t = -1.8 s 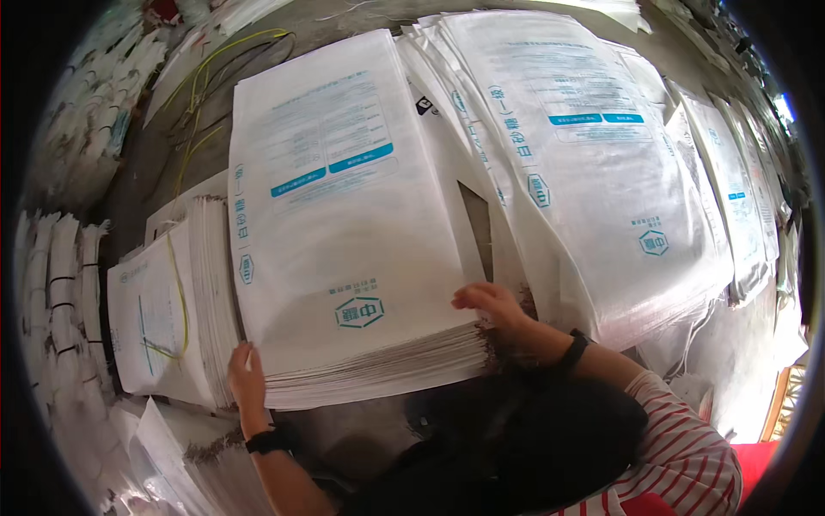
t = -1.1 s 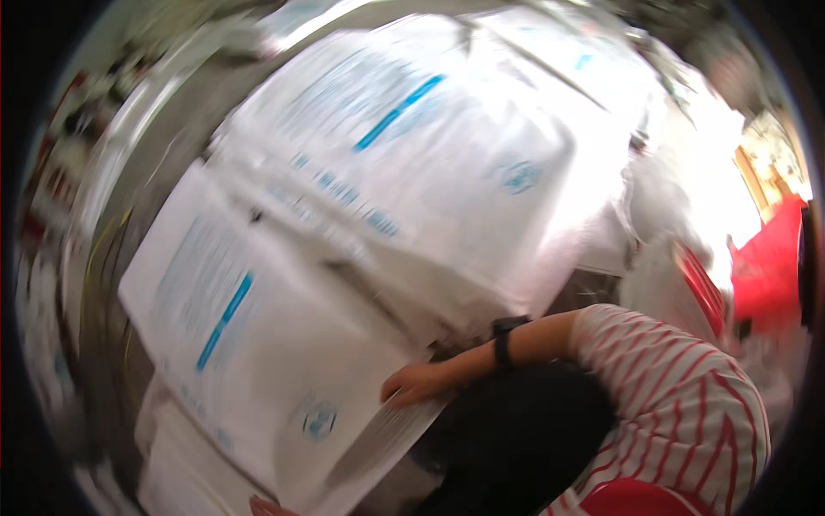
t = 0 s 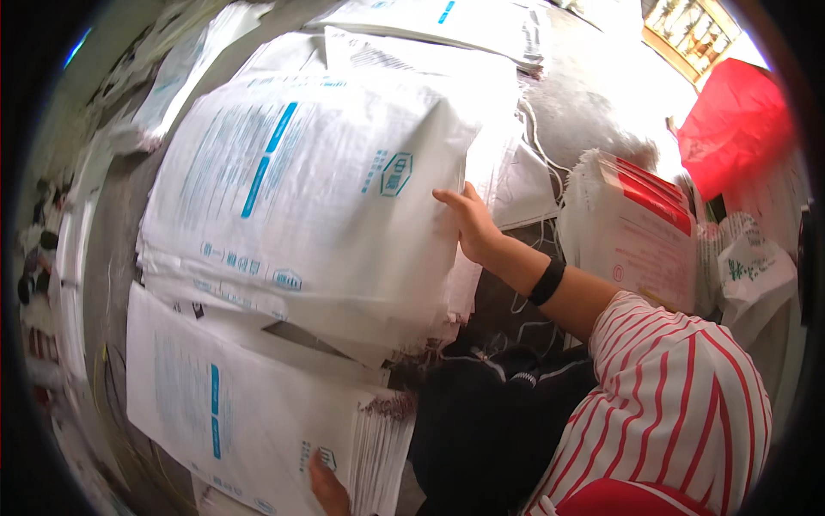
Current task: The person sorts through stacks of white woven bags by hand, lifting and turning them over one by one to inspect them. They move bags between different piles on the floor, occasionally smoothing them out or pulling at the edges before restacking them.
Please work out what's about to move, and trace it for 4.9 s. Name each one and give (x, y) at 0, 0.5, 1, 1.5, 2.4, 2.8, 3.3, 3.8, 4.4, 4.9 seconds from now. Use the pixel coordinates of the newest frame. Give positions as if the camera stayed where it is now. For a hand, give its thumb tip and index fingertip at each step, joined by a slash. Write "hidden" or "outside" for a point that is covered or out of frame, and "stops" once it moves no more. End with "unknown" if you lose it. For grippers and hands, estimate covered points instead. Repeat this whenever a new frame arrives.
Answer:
white woven bag with blue print: (309, 187) (264, 208) (197, 299) (177, 432) (228, 438) (234, 429) (230, 429) (232, 427) (230, 418) (237, 426)
left hand: (323, 463)/(318, 453) (329, 325)/(278, 297) (213, 434)/(221, 420) outside (322, 507)/(321, 496) outside outside outside outside (337, 509)/(320, 511)
right hand: (439, 193)/(445, 187) (363, 330)/(318, 300) (335, 386)/(317, 390) (317, 403)/(318, 392) (297, 413)/(314, 409) (352, 412)/(355, 400) (345, 416)/(350, 407) (328, 398)/(334, 395) (329, 387)/(332, 382) (315, 403)/(313, 395)

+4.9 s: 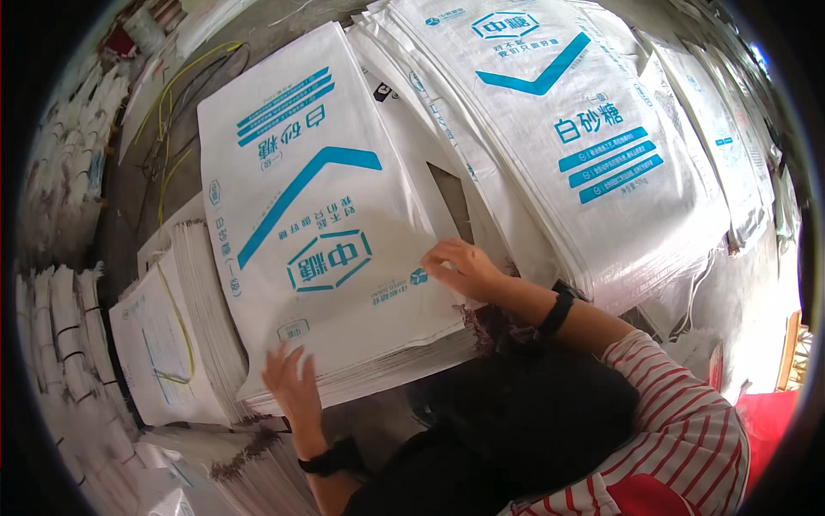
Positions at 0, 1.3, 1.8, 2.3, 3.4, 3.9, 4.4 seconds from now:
white woven bag with blue print: (574, 116) (574, 116) (574, 116) (574, 116) (578, 103) (469, 83) (289, 151)
left hand: (314, 362)/(297, 349) (351, 362)/(351, 361) (270, 373)/(278, 381) (301, 346)/(300, 341) (391, 283)/(390, 268) (417, 162)/(399, 149) (258, 351)/(266, 333)
right hand: (432, 265)/(432, 257) (438, 335)/(432, 330) (434, 317)/(422, 313) (476, 272)/(467, 265) (634, 220)/(644, 199) (505, 266)/(482, 232) (411, 252)/(410, 255)

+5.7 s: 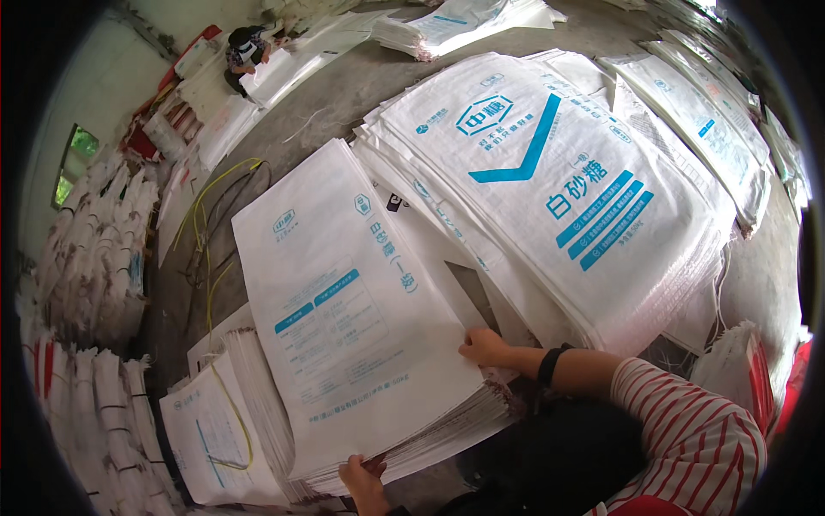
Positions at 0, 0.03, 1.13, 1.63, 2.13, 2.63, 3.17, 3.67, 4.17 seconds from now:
white woven bag with blue print: (346, 303) (346, 304) (352, 316) (351, 312) (350, 312) (337, 322) stops
left hand: (357, 456)/(357, 452) (357, 456)/(356, 453) (387, 440)/(392, 428) (371, 434)/(371, 431) (362, 442)/(361, 454) (312, 445)/(318, 451) (295, 462)/(306, 465) (338, 515)/(345, 491) outside
right hand: (463, 348)/(471, 346) (463, 349)/(471, 347) (468, 396)/(474, 394) (474, 403)/(470, 400) (471, 413)/(471, 410) (471, 379)/(464, 380) (471, 391)/(471, 392) outside unknown

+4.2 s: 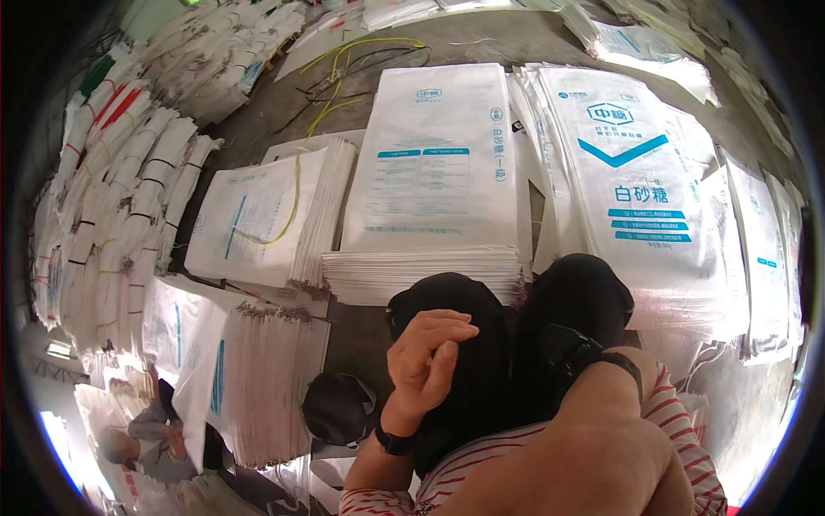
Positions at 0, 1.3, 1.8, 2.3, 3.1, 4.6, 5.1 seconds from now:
white woven bag with blue print: (634, 181) (634, 181) (634, 181) (634, 181) (634, 181) (657, 172) (584, 162)
left hand: (455, 339)/(467, 330) (481, 333)/(486, 325) (474, 336)/(479, 332) (479, 332)/(483, 329) (404, 309)/(398, 302) (630, 261)/(626, 242) (515, 196)/(514, 207)

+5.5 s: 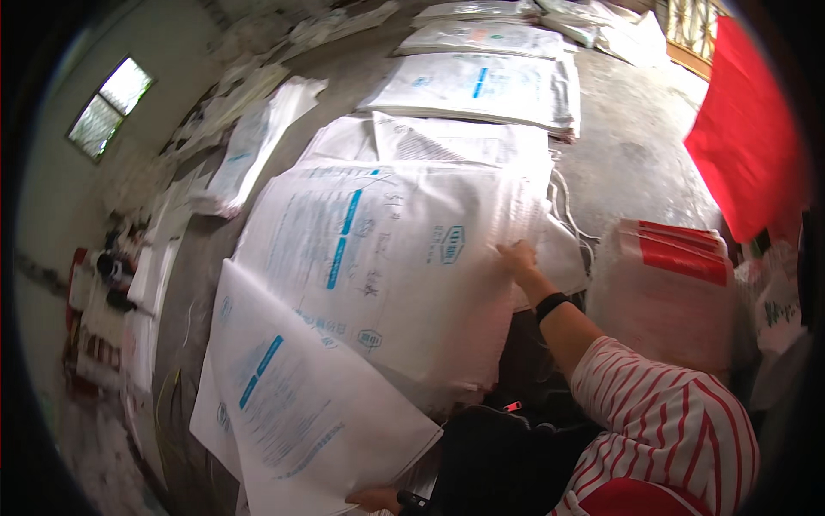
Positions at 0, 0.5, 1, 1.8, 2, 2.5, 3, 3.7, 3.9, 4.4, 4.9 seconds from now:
white woven bag with blue print: (303, 400) (323, 390) (302, 428) hidden hidden hidden hidden hidden hidden hidden hidden
white woven bag with blue print and handwriting: (380, 258) (391, 251) (315, 309) (317, 389) (324, 391) (326, 393) (326, 393) hidden hidden hidden hidden
white woven bag with one blank side: hidden hidden (422, 245) (422, 245) (380, 276) (374, 272) (286, 342) (320, 409) (326, 401) (323, 396) (325, 384)
white woven bag with blue print: hidden hidden hidden hidden hidden hidden (374, 265) (374, 265) (373, 269) (403, 249) (420, 239)
left hand: (345, 492)/(350, 488) (355, 492)/(353, 496) (361, 372)/(361, 365) (352, 507)/(350, 509) (354, 512)/(362, 511) (345, 506)/(340, 515) (337, 421)/(338, 419) (374, 509)/(368, 513) (387, 511)/(386, 513) (337, 487)/(320, 500) (347, 451)/(324, 456)
right hand: (508, 252)/(521, 241) (519, 232)/(523, 230) (390, 383)/(370, 374) (505, 255)/(519, 243) (512, 253)/(527, 245) (494, 255)/(501, 235) (400, 409)/(380, 402) (506, 251)/(527, 243) (518, 251)/(535, 249) (508, 253)/(517, 251) (521, 252)/(527, 254)

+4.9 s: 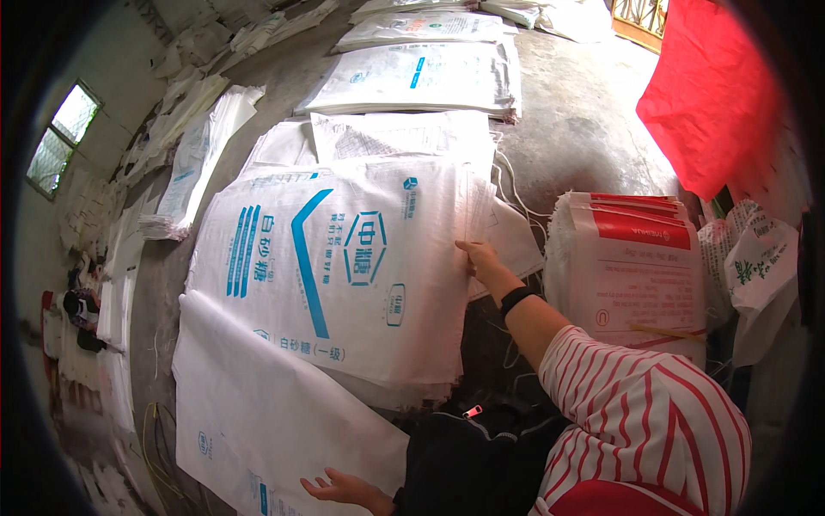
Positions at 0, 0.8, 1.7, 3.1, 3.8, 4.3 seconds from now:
white woven bag with blue print: (329, 258) (267, 371) (287, 436) hidden hidden hidden
white woven bag with blue print: hidden (334, 255) (296, 287) (276, 421) (278, 410) (266, 416)
white woven bag with blue print: hidden hidden hidden (326, 256) (331, 247) (307, 246)
left hand: (321, 475)/(301, 484) (287, 442)/(290, 433) outside outside (317, 508)/outside (306, 457)/(295, 461)
right hand: (451, 247)/(459, 247) (352, 403)/(339, 393) (440, 240)/(446, 233) (447, 248)/(454, 243) (453, 228)/(456, 224) (393, 253)/(394, 238)

